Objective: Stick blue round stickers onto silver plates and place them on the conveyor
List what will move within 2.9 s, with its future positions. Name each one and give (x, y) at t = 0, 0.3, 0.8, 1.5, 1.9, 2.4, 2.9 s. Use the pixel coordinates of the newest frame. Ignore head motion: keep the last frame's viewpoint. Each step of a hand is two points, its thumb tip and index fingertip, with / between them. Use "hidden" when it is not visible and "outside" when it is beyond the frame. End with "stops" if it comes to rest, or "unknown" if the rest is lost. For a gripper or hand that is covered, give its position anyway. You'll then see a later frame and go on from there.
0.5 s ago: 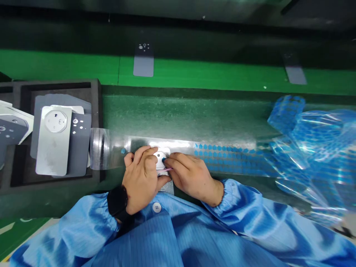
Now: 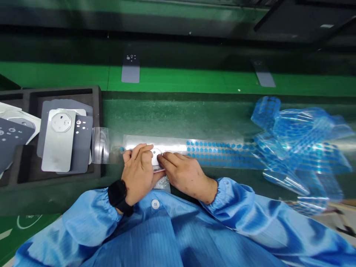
thin pink stick tool: (160, 170) (159, 169) (160, 170) (160, 154) (160, 159) (163, 169) (164, 164)
left hand: (163, 169)/(156, 157) (163, 168)/(155, 155) (164, 169)/(156, 154) (163, 170)/(156, 151) (165, 170)/(156, 149) (164, 172)/(157, 154) (163, 171)/(156, 153)
right hand: (165, 165)/(157, 159) (165, 164)/(157, 158) (163, 164)/(157, 158) (163, 153)/(158, 155) (164, 156)/(159, 158) (167, 161)/(159, 160) (163, 158)/(157, 155)

